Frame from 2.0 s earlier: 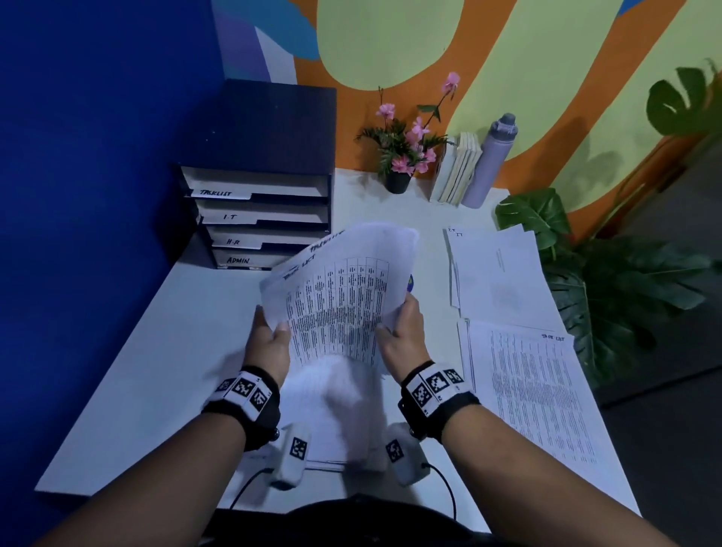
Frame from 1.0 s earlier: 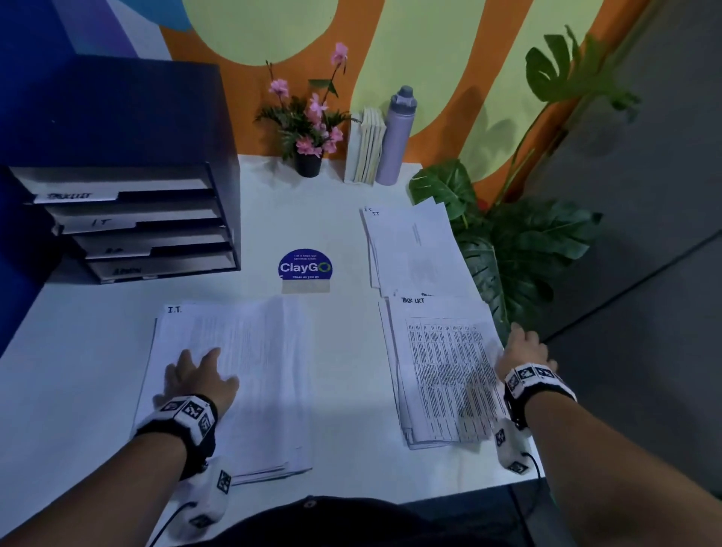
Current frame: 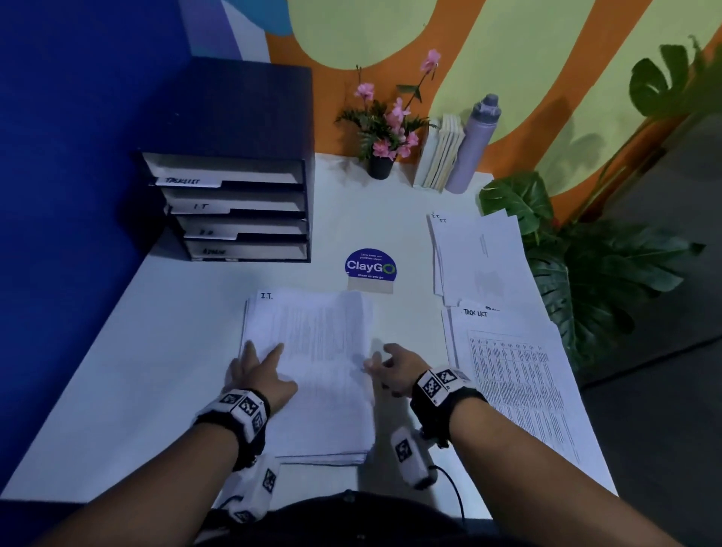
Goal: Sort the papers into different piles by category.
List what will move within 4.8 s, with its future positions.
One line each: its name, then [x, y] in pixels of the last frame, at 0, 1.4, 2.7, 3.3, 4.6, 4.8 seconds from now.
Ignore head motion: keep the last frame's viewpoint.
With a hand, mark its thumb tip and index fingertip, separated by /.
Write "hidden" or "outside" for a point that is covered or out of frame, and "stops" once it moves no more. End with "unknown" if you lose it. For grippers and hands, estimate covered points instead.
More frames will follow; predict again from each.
I.T. sheets with faint text: [309, 372] [311, 352] [323, 371] [324, 360] [336, 346] [319, 275]
left hand: [289, 382]/[276, 342] [249, 350]/[241, 347] [223, 354]/[224, 347] [245, 335]/[241, 356] [252, 326]/[232, 308] [257, 270]/[258, 270]
right hand: [362, 361]/[385, 347] [391, 350]/[390, 350] [380, 353]/[380, 349] [388, 342]/[387, 326] [390, 338]/[387, 315] [377, 284]/[383, 276]

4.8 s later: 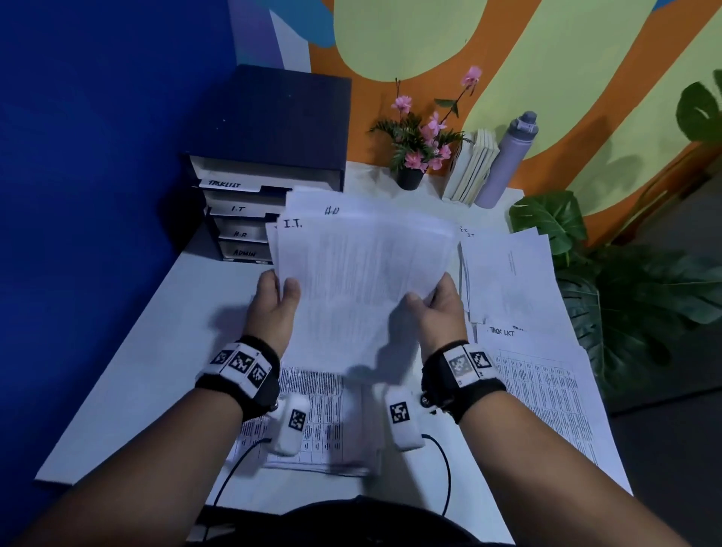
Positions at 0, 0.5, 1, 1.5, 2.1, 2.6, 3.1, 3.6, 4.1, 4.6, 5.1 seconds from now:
I.T. sheets with faint text: [359, 288] [338, 292] [331, 267] [342, 257] [507, 270] [522, 277] stops
single task list sheet: [322, 412] [322, 412] [322, 412] [322, 412] [322, 412] [322, 412] [330, 406] [367, 397] [372, 405] [359, 416] [385, 388]
I.T. sheets with printed tables: hidden hidden hidden hidden hidden hidden [331, 310] [314, 324] [301, 346] [332, 314] [315, 336]
left hand: [293, 277]/[293, 276] [282, 306]/[275, 290] [292, 290]/[289, 278] [318, 286]/[313, 272] [330, 339]/[316, 318] [313, 366]/[290, 336] [333, 407]/[310, 365] [294, 382]/[269, 344] [252, 373]/[258, 351] [267, 353]/[271, 351] [312, 356]/[306, 325]
right hand: [408, 298]/[416, 290] [386, 337]/[392, 308] [410, 310]/[422, 296] [416, 311]/[441, 295] [516, 316]/[521, 315] [521, 312]/[520, 315] [379, 359]/[386, 372] [410, 361]/[410, 365] [420, 375]/[414, 369] [409, 371]/[401, 371] [438, 351]/[447, 341]

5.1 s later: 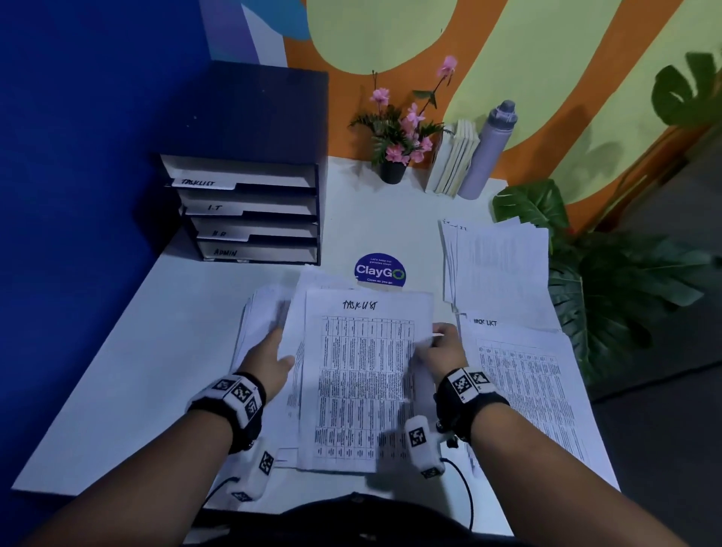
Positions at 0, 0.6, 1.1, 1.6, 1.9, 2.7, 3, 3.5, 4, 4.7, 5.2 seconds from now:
single task list sheet: [365, 381] [514, 389] [532, 394] stops
I.T. sheets with printed tables: [296, 333] [364, 319] [392, 332] [374, 367] [366, 367] [371, 372] [370, 378] [371, 374] [363, 375] [339, 261] [456, 255]
left hand: [292, 353]/[286, 322] [320, 321]/[311, 306] [340, 322]/[318, 305] [287, 350]/[275, 314] [297, 359]/[283, 325] [290, 363]/[266, 332] [292, 364]/[268, 335] [283, 335]/[285, 335] [283, 329]/[286, 328] [307, 275]/[290, 251] [339, 306]/[320, 286]
right hand: [420, 342]/[429, 332] [571, 365]/[560, 360] [431, 321]/[439, 313] [423, 352]/[424, 348] [417, 349]/[422, 352] [435, 358]/[433, 350] [431, 367]/[437, 361] [429, 355]/[441, 324] [423, 357]/[415, 341] [401, 321]/[418, 311] [475, 310]/[484, 314]

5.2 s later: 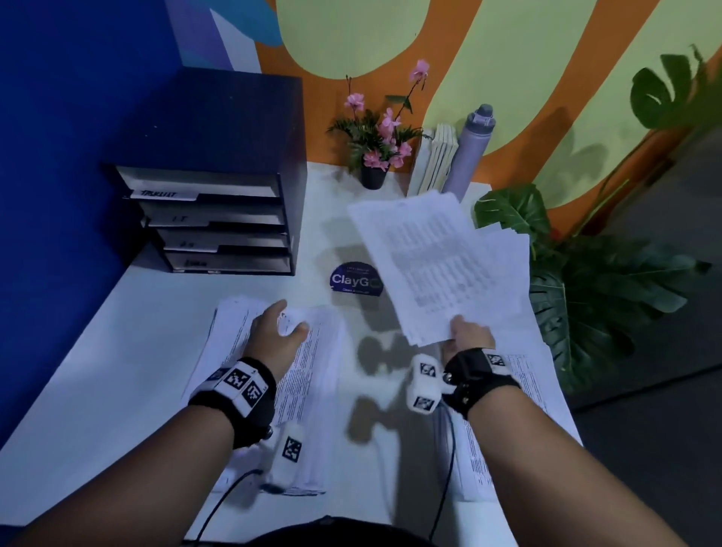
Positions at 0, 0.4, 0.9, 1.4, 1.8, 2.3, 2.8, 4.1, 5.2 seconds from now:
I.T. sheets with printed tables: [429, 265] [485, 266] [483, 268] [483, 268] [483, 268] [483, 268] [483, 268] [483, 268] hidden
I.T. sheets with printed tables: [276, 389] [276, 389] [276, 389] [311, 390] [308, 376] [306, 373] [304, 366] [424, 254] [470, 261]
task list sheets with printed tables: hidden hidden hidden hidden [279, 481] [279, 481] [279, 481] [279, 481] [296, 394]
left hand: [304, 321]/[286, 300] [286, 362]/[271, 334] [284, 404]/[255, 368] [249, 379]/[229, 356] [231, 368]/[234, 351] [228, 366]/[229, 353] [241, 358]/[245, 344] [290, 341]/[272, 316] [273, 393]/[263, 360]
right hand: [448, 322]/[458, 325] [487, 307]/[485, 319] [338, 365]/[344, 376] [358, 372]/[363, 376] [366, 358]/[370, 363] [370, 357]/[373, 344] [364, 362]/[365, 351] [468, 315]/[473, 311] [340, 377]/[341, 378]

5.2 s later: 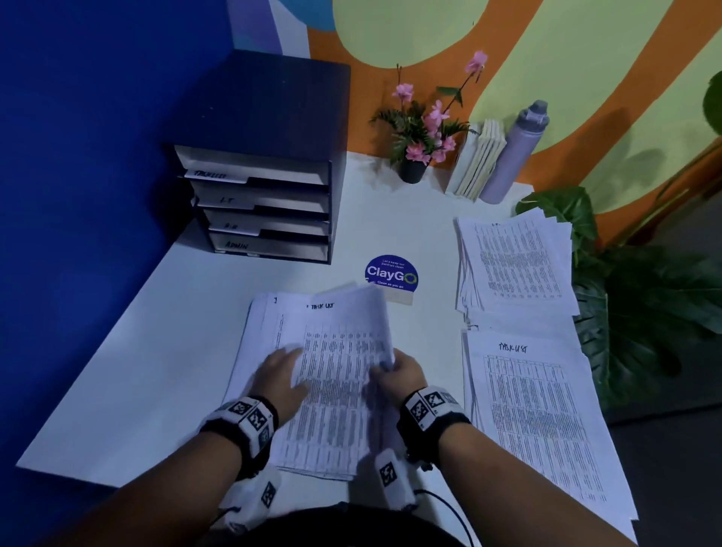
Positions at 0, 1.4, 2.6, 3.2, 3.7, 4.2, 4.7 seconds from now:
task list sheets with printed tables: [333, 381] [353, 367] [498, 369] [538, 415] stops
I.T. sheets with printed tables: hidden [276, 327] [320, 377] [329, 372] [344, 370] [345, 378] [354, 382]
left hand: [309, 378]/[300, 345] [296, 356]/[298, 349] [272, 343]/[268, 332] [281, 353]/[278, 331] [263, 356]/[261, 328] [282, 345]/[275, 331] [283, 332]/[289, 327]
right hand: [375, 369]/[376, 370] [399, 354]/[408, 359] [560, 355]/[566, 345] [464, 353]/[463, 344] [413, 361]/[421, 369] [403, 372]/[407, 362] [418, 373]/[408, 356]

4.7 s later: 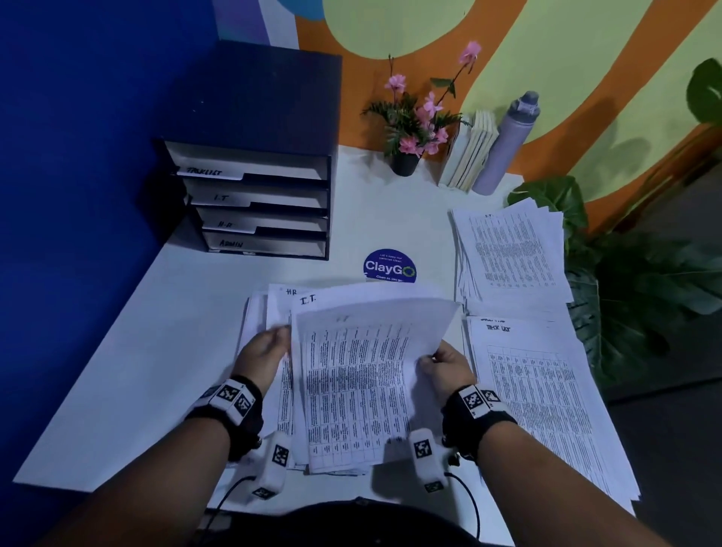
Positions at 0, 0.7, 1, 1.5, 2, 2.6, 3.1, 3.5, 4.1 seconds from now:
I.T. sheets with printed tables: [359, 378] [356, 379] [358, 382] [350, 312] [474, 250] [512, 266] stops
H.R. sheets with printed tables: [280, 310] [316, 283] [303, 283] [324, 320] [344, 356] [344, 365] [345, 388] [339, 396] [342, 381]
left hand: [287, 331]/[291, 325] [282, 333]/[266, 356] [279, 337]/[273, 356] [296, 292]/[301, 290] [293, 339]/[304, 311] [289, 350]/[306, 328] [263, 364]/[249, 326] [242, 371]/[240, 354] [260, 344]/[263, 343]
right hand: [422, 365]/[412, 349] [421, 362]/[419, 357] [422, 363]/[425, 364] [415, 315]/[422, 303] [529, 282]/[527, 280] [486, 276]/[484, 263] [396, 359]/[401, 363] [398, 373]/[390, 366] [409, 350]/[412, 332]

